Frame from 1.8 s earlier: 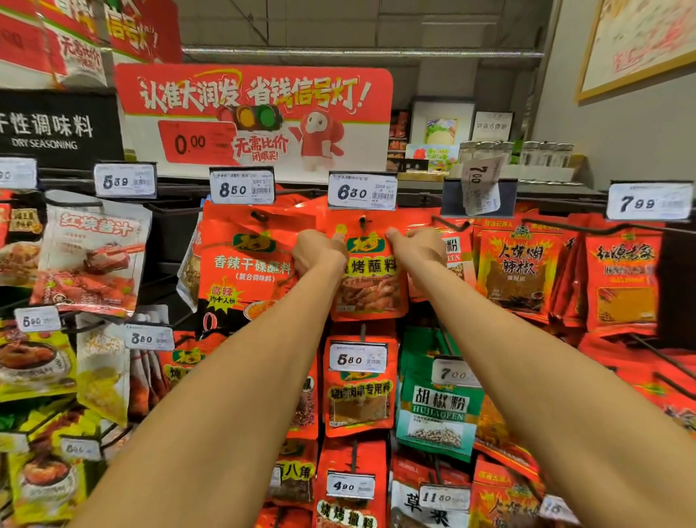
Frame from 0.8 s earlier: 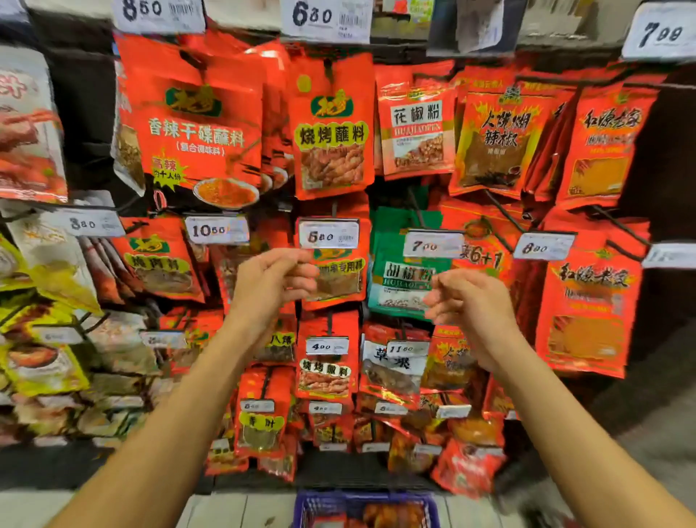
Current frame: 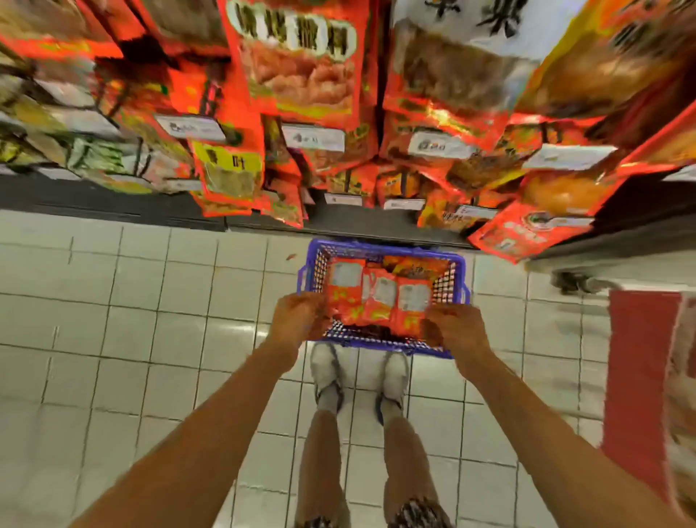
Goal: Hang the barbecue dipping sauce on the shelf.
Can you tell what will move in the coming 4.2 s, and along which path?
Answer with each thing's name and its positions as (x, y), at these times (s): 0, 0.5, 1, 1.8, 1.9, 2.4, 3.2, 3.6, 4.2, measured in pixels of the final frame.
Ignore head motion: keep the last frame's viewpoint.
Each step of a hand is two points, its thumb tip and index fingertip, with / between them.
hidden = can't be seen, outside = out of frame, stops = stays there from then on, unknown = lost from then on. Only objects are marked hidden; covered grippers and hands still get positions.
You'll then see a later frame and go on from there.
orange barbecue dipping sauce packet: (380, 297) (380, 297) (338, 296) (354, 308) (355, 307) (359, 297) (325, 200) hidden hidden
orange barbecue dipping sauce packet: (411, 306) (411, 306) (411, 306) (411, 302) (411, 301) (395, 319) (437, 233) hidden hidden
left hand: (324, 304)/(330, 304) (328, 319)/(332, 321) (325, 317)/(326, 296) (341, 309)/(341, 308) (343, 309)/(343, 308) (349, 294)/(352, 298) (389, 253)/(374, 235) unknown
right hand: (429, 320)/(428, 321) (369, 321)/(367, 315) (356, 298)/(356, 303) (410, 325)/(416, 301) (410, 322)/(415, 308) (415, 302)/(413, 306) (545, 167)/(531, 159) unknown

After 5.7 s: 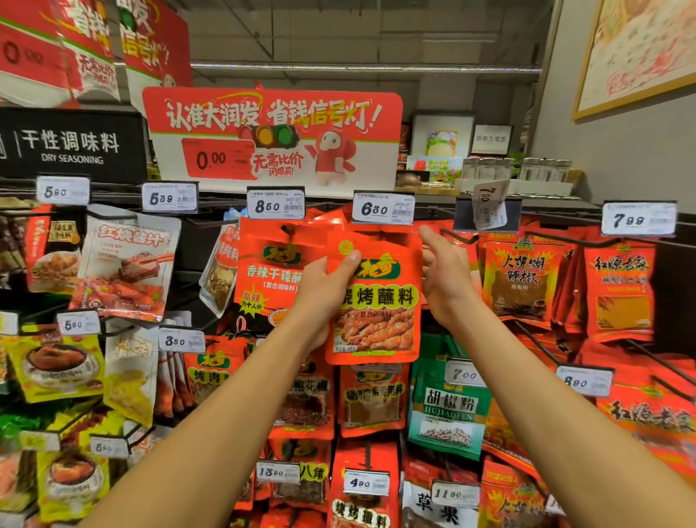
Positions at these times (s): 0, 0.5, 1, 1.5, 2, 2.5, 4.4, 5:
orange barbecue dipping sauce packet: (374, 297) (381, 289) (377, 289) (379, 282) (377, 277) (383, 263) stops
left hand: (357, 252)/(361, 264) (357, 245)/(362, 257) (356, 237)/(357, 260) (351, 250)/(351, 274) (352, 254)/(355, 274) (337, 318)/(350, 325) outside outside
right hand: (415, 228)/(403, 237) (404, 238)/(407, 253) (408, 230)/(407, 259) (405, 240)/(405, 264) (409, 260)/(408, 270) (457, 337)/(452, 343) outside outside

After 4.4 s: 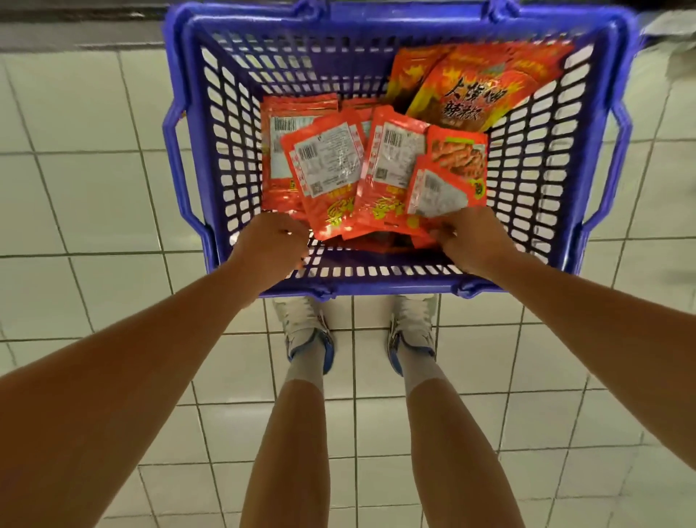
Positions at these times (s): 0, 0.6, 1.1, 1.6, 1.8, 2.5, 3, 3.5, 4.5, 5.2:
orange barbecue dipping sauce packet: (437, 198) (335, 196) (343, 207) (388, 113) hidden hidden hidden hidden hidden hidden
orange barbecue dipping sauce packet: (459, 158) (453, 177) (454, 178) (496, 166) outside hidden hidden hidden hidden hidden
left hand: (307, 237)/(310, 231) (314, 202)/(318, 214) (323, 211)/(323, 208) (412, 127)/(438, 136) unknown
right hand: (436, 229)/(426, 228) (434, 219)/(447, 177) (463, 208)/(461, 201) (571, 27)/(572, 49) unknown

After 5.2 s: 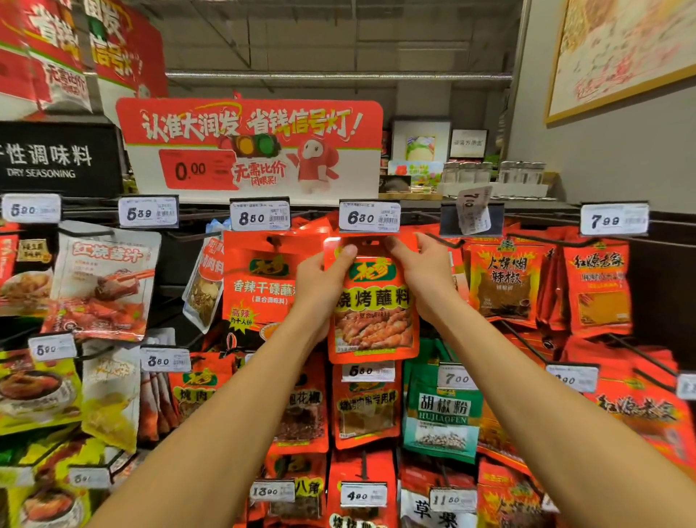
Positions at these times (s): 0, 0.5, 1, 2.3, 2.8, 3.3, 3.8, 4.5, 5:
orange barbecue dipping sauce packet: (372, 298) (370, 298) (367, 280) hidden hidden hidden hidden hidden hidden
left hand: (353, 251)/(356, 261) (350, 273)/(333, 273) (352, 258)/(334, 268) outside outside outside outside outside outside
right hand: (385, 237)/(386, 242) (396, 263)/(396, 279) (383, 252)/(391, 270) outside outside outside outside outside outside

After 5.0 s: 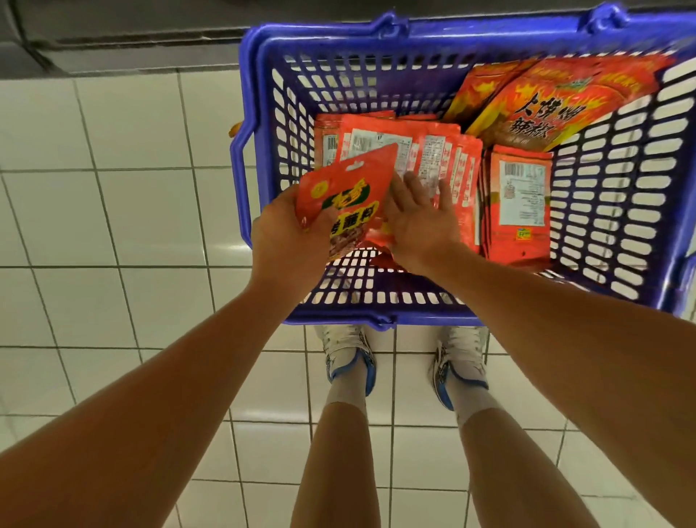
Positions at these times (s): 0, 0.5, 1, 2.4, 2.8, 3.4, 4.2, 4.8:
orange barbecue dipping sauce packet: (346, 205) (328, 172) hidden hidden hidden hidden hidden hidden
orange barbecue dipping sauce packet: (383, 163) (488, 201) hidden hidden hidden hidden hidden hidden
left hand: (328, 200)/(319, 183) (307, 169)/(304, 153) unknown
right hand: (380, 238)/(383, 183) (517, 186)/(509, 210) unknown

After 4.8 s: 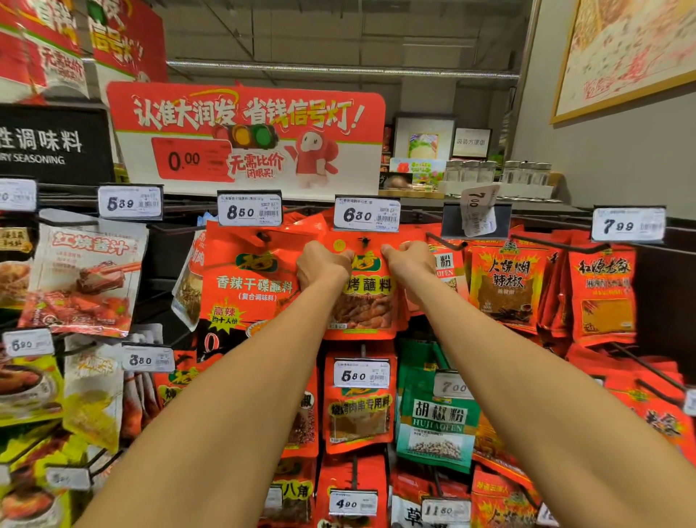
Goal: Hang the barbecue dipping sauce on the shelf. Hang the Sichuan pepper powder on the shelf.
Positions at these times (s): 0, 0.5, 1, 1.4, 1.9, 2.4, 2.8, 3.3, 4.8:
left hand: (351, 248)/(333, 261) (330, 279)/(334, 280) (361, 470)/(372, 472) outside outside outside outside outside outside
right hand: (383, 243)/(388, 256) (434, 289)/(428, 293) (509, 486)/(509, 497) outside outside outside outside outside (499, 511)/outside

